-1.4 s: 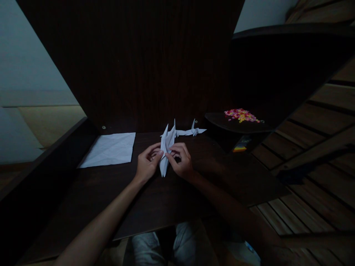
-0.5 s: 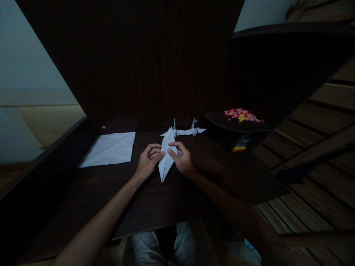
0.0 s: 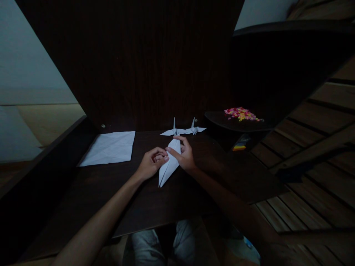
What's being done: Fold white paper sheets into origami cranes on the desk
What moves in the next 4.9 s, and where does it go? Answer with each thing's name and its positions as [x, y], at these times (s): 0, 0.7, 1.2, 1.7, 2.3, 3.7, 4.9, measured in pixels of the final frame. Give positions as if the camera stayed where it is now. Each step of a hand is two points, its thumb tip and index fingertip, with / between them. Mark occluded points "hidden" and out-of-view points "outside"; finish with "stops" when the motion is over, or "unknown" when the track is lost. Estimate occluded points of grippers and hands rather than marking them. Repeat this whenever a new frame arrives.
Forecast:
partly folded white paper crane: [170, 160] [166, 151] [165, 152] [163, 151] [164, 153] [160, 151] [165, 155]
left hand: [170, 159]/[167, 157] [167, 155]/[164, 149] [166, 155]/[164, 147] [165, 154]/[160, 142] [168, 155]/[164, 145] [163, 151]/[152, 139] [165, 151]/[159, 149]
right hand: [168, 149]/[174, 138] [170, 147]/[176, 134] [170, 147]/[171, 144] [171, 148]/[168, 143] [167, 152]/[169, 152] [163, 154]/[167, 160] [166, 154]/[165, 152]

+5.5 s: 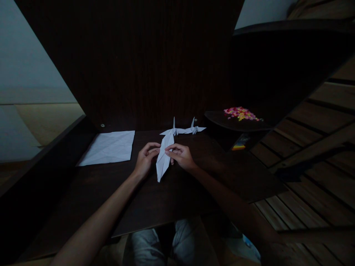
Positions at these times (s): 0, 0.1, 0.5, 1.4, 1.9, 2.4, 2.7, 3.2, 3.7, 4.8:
left hand: [161, 151]/[159, 146] [161, 151]/[159, 146] [162, 151]/[159, 147] [160, 152]/[159, 149] [162, 152]/[162, 150] [161, 152]/[162, 150] [162, 151]/[161, 149] [166, 153]/[162, 149] [166, 154]/[156, 147] [169, 155]/[165, 151]
right hand: [166, 153]/[166, 151] [166, 152]/[169, 151] [166, 152]/[169, 150] [165, 152]/[170, 151] [165, 152]/[166, 152] [164, 154]/[165, 153] [165, 152]/[164, 153] [166, 152]/[167, 152] [166, 152]/[173, 146] [167, 149]/[170, 145]

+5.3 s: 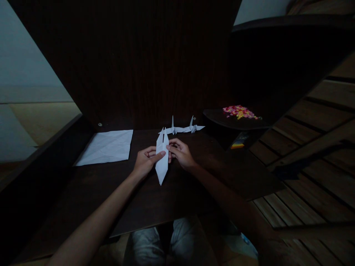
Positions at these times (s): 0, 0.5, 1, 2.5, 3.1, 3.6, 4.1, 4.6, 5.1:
partly folded white paper crane: [162, 155] [161, 158] [160, 155] [164, 151] [164, 151] [168, 148] [169, 148] [169, 145] [169, 141]
left hand: [166, 154]/[163, 151] [165, 153]/[167, 153] [163, 151]/[156, 145] [165, 152]/[165, 154] [162, 150]/[162, 154] [166, 154]/[165, 147] [168, 157]/[167, 148] [167, 154]/[164, 159] [169, 158]/[164, 160]
right hand: [166, 147]/[168, 145] [165, 151]/[170, 145] [163, 151]/[167, 150] [167, 146]/[168, 149] [164, 150]/[168, 151] [171, 143]/[173, 148] [170, 144]/[173, 146] [167, 146]/[173, 150] [170, 144]/[175, 149]

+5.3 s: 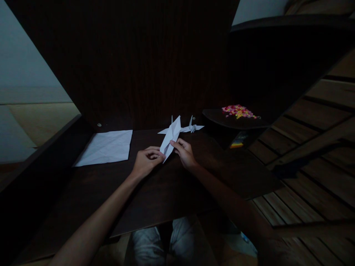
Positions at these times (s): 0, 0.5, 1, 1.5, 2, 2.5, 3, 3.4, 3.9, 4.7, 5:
partly folded white paper crane: [170, 140] [172, 139] [175, 137] [168, 142] [162, 148] [155, 141] [150, 139] [148, 138] [161, 147] [164, 154] [163, 156]
left hand: [166, 157]/[164, 157] [162, 154]/[162, 152] [161, 151]/[159, 150] [160, 153]/[156, 146] [162, 151]/[159, 150] [150, 147]/[154, 147] [148, 144]/[149, 143] [149, 143]/[149, 144] [163, 152]/[159, 151] [164, 152]/[162, 146] [162, 149]/[161, 151]
right hand: [171, 142]/[175, 147] [176, 140]/[175, 139] [177, 139]/[177, 139] [169, 144]/[172, 148] [164, 149]/[167, 151] [161, 157]/[160, 149] [163, 154]/[161, 148] [166, 149]/[165, 148] [165, 148]/[165, 145] [166, 147]/[167, 150] [165, 149]/[166, 152]

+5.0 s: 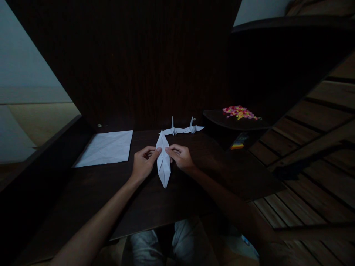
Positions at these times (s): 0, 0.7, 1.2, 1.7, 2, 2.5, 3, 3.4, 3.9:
partly folded white paper crane: [163, 157] [163, 153] [163, 153] [167, 156] [163, 153] [166, 153] [163, 147] [160, 149] [160, 151]
left hand: [162, 150]/[161, 152] [163, 152]/[155, 147] [162, 151]/[156, 152] [165, 155]/[163, 156] [161, 152]/[160, 154] [165, 154]/[164, 156] [161, 151]/[164, 156] [160, 151]/[161, 152] [161, 151]/[151, 146]
right hand: [165, 150]/[166, 153] [164, 151]/[171, 141] [164, 152]/[168, 150] [167, 149]/[170, 152] [164, 154]/[165, 153] [168, 149]/[170, 156] [165, 153]/[163, 154] [163, 159]/[158, 152] [165, 154]/[165, 147]

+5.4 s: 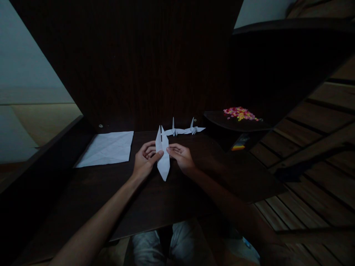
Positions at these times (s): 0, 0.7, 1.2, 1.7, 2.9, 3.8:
partly folded white paper crane: [163, 154] [161, 156] [163, 159] [155, 150] [163, 152] [165, 151]
left hand: [163, 152]/[157, 144] [161, 149]/[160, 153] [165, 152]/[162, 154] [154, 146]/[146, 143] [161, 151]/[161, 147] [160, 156]/[160, 146]
right hand: [166, 150]/[166, 148] [164, 152]/[166, 152] [165, 151]/[167, 153] [162, 156]/[164, 150] [166, 152]/[166, 149] [171, 151]/[168, 146]

